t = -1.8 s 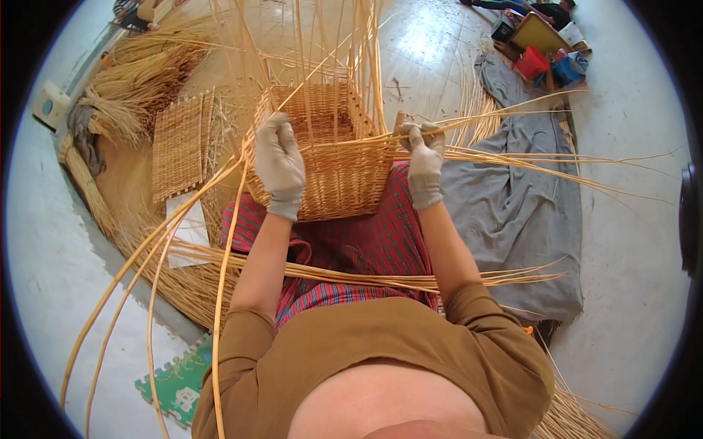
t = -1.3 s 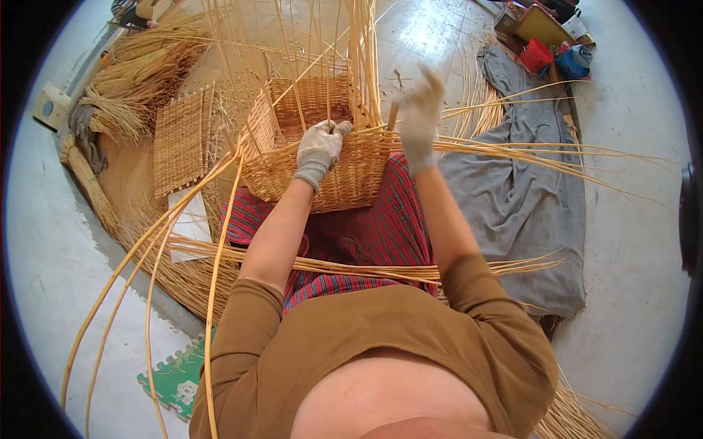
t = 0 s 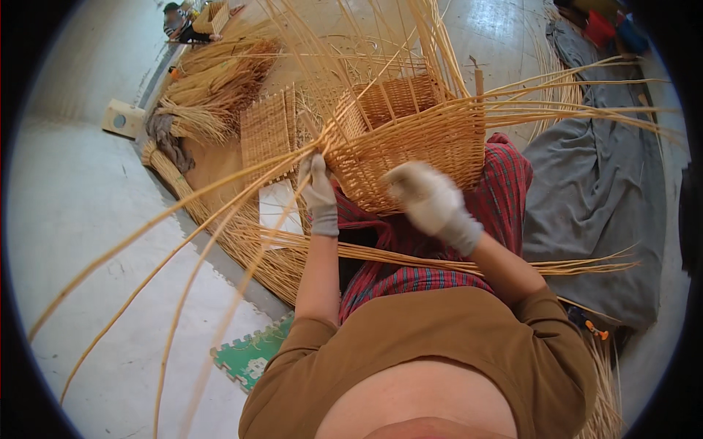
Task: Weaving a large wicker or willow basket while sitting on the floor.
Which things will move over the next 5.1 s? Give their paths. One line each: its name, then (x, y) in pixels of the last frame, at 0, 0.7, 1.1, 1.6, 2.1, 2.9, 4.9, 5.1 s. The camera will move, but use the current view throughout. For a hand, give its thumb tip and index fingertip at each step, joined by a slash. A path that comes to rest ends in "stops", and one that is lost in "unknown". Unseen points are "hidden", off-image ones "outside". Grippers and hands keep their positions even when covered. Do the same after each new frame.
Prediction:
long willow rod: (242, 288) (508, 90) (258, 72) (288, 39) outside (452, 84) (555, 109) (564, 115)
left hand: (318, 151)/(321, 146) (355, 166)/(348, 150) (363, 124)/(366, 127) (366, 122)/(369, 124) (387, 121)/(371, 131) (421, 129)/(405, 118) (403, 106)/(412, 103) (468, 54)/(455, 47)
right hand: (391, 189)/(388, 180) (434, 108)/(430, 101) (318, 51)/(296, 33) (337, 58)/(314, 33) (452, 103)/(436, 100) (462, 65)/(467, 44) (466, 100)/(476, 91) (459, 102)/(477, 97)

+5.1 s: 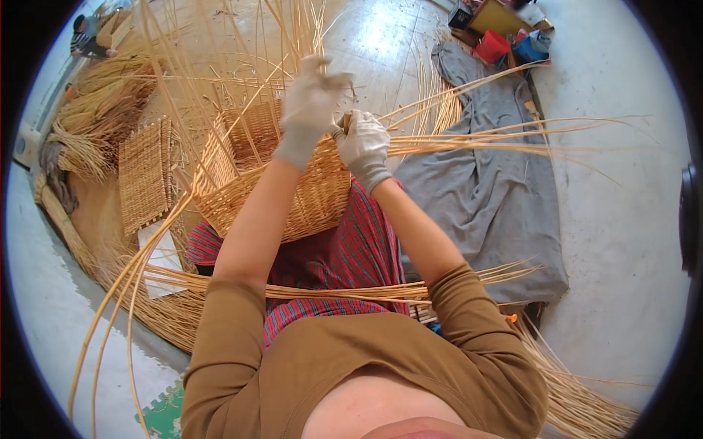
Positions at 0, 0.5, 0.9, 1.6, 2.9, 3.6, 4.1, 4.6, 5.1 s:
long willow rod: (132, 307) (132, 307) (132, 307) (123, 333) (321, 109) (291, 111) (168, 135) (179, 106) (268, 91)
left hand: (343, 82)/(331, 75) (181, 204)/(177, 202) (222, 239)/(223, 233) (178, 216)/(177, 209) (222, 193)/(207, 180) (224, 191)/(207, 176) (222, 183)/(209, 176) (223, 185)/(210, 183) (208, 197)/(196, 186)
right hand: (329, 130)/(349, 124) (327, 120)/(356, 96) (185, 305)/(161, 291) (195, 308)/(181, 299) (269, 161)/(265, 158) (229, 186)/(246, 166) (197, 152)/(191, 141) (195, 113)/(205, 88) (259, 147)/(254, 146)

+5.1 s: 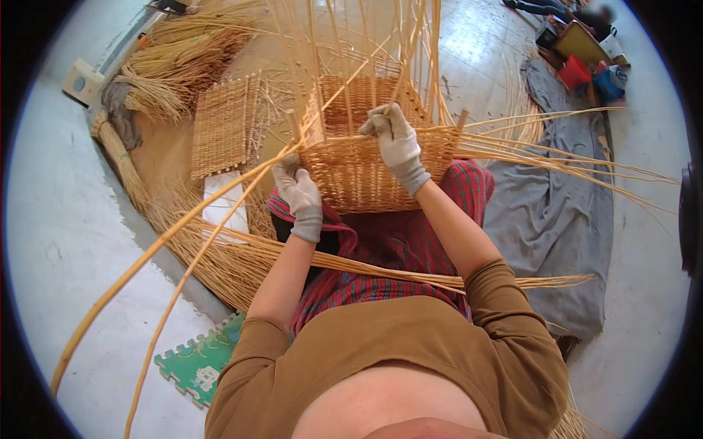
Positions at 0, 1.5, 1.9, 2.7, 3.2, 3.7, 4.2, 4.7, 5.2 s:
rectangular wicker basket: (376, 146) (374, 149) (380, 146) (375, 145) (381, 155) (388, 156) stops
long willow rod: (406, 66) (367, 63) (539, 116) (540, 140) hidden hidden hidden hidden hidden
long willow rod: (360, 68) (360, 68) (360, 68) (360, 68) (360, 68) (370, 74) (285, 29) (305, 38) (399, 83)
left hand: (309, 154)/(299, 140) (366, 110)/(352, 127) (347, 104)/(338, 100) (393, 138)/(385, 125) (322, 179)/(312, 164) (313, 176)/(300, 152) (312, 166)/(301, 149) (308, 169)/(296, 156) (329, 150)/(318, 145)
right hand: (375, 117)/(370, 114) (387, 119)/(381, 104) (463, 123)/(469, 118) (458, 156)/(456, 155) (469, 148)/(471, 150) (295, 87)/(332, 89) (281, 61)/(286, 76) (283, 99)/(275, 112) (362, 137)/(346, 153)

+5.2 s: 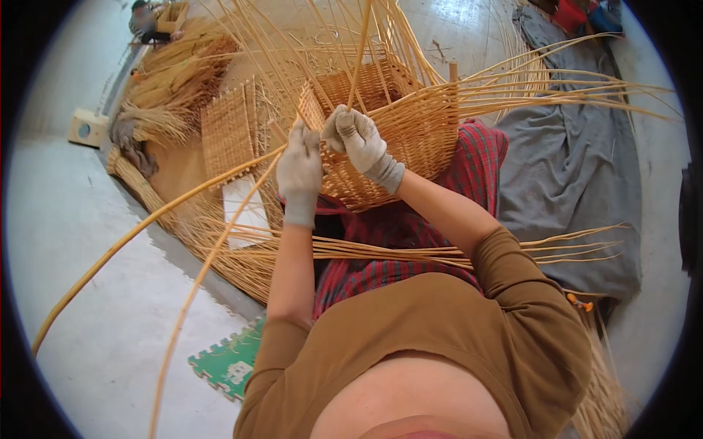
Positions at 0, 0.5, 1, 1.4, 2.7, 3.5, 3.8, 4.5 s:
long willow rod: (360, 55) (255, 42) outside (331, 10) hidden hidden hidden hidden
long willow rod: (203, 272) (203, 272) (203, 272) (203, 272) (274, 312) (465, 52) (481, 160) (235, 54)
left hand: (317, 137)/(307, 134) (328, 124)/(331, 139) (331, 114)/(320, 123) (370, 101)/(372, 121) (264, 187)/(275, 169) (306, 149)/(297, 145) (326, 153)/(303, 148) (322, 149)/(306, 151)
right hand: (338, 116)/(330, 136) (306, 66)/(281, 31) (387, 95)/(391, 89) (367, 54)/(352, 20) (300, 253)/(280, 249) (379, 119)/(373, 108) (378, 128)/(370, 122) (264, 64)/(264, 63)

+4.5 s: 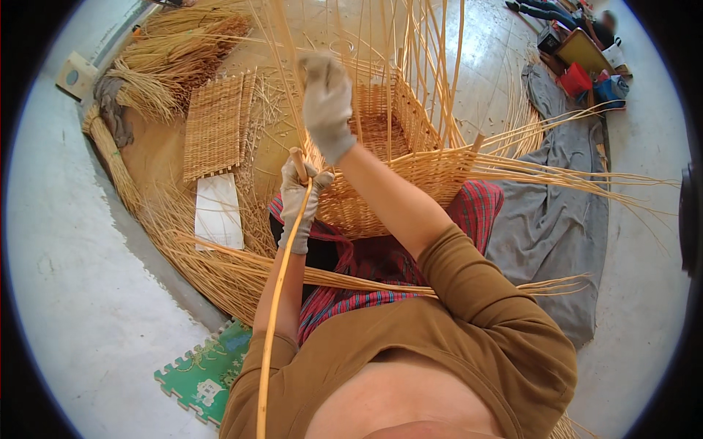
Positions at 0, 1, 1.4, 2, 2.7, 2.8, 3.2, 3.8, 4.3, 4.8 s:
long willow rod: (291, 49) (502, 120) (546, 126) (395, 62) (559, 174) (553, 174) (554, 149) hidden hidden hidden
thick long willow rod: (278, 285) (278, 285) (278, 285) (278, 285) (278, 285) (278, 285) (278, 285) (149, 312) (120, 218) (126, 114)
left hand: (329, 174)/(311, 172) (322, 155)/(310, 168) (375, 156)/(368, 159) (365, 141)/(365, 152) (356, 117)/(349, 113) (403, 139)/(400, 129) (414, 136)/(415, 141) (302, 185)/(294, 176) (303, 189)/(296, 180) (297, 158)/(298, 156)
right hand: (307, 69)/(305, 67) (433, 141)/(430, 132) (430, 143)/(434, 132) (381, 135)/(389, 103) (468, 144)/(468, 145) (466, 149)/(467, 146) (505, 131)/(508, 119) (263, 237)/(258, 220) (208, 218)/(217, 209) (211, 131)/(198, 123)

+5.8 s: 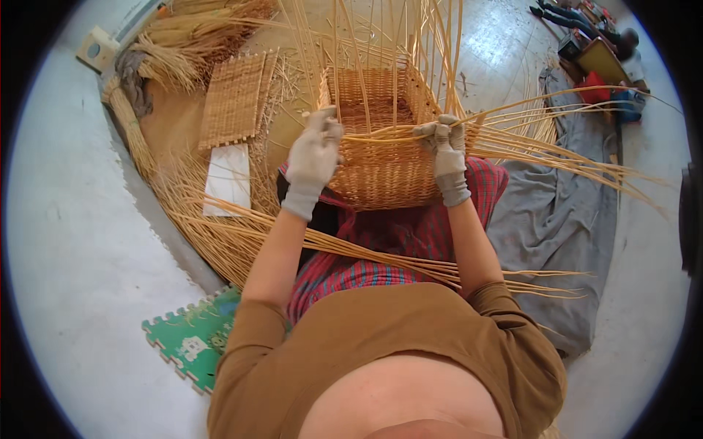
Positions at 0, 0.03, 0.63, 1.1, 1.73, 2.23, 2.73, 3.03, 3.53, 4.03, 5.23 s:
rectangular wicker basket: (382, 140) (383, 141) (387, 142) (388, 141) (383, 138) (384, 136) (384, 134) (397, 128) (389, 134) (384, 136) (348, 112)
thick long willow rod: (516, 104) (516, 105) (413, 42) (520, 107) (551, 126) (528, 87) (588, 88) (384, 172) hidden hidden hidden
left hand: (327, 128)/(322, 122) (341, 132)/(338, 126) (352, 129)/(354, 133) (354, 103)/(336, 103) (398, 121)/(393, 119) (430, 134)/(449, 116) (454, 152)/(463, 115) (468, 147)/(462, 123) (501, 74)/(498, 47) (304, 93)/(311, 99) (534, 310)/(516, 77)
right hand: (443, 128)/(441, 121) (443, 129)/(442, 123) (399, 78)/(409, 52) (446, 118)/(441, 114) (483, 117)/(485, 106) (514, 68)/(517, 64) (532, 129)/(534, 111) (454, 137)/(459, 119) (454, 118)/(466, 120) (358, 190)/(349, 197) (460, 160)/(468, 148)

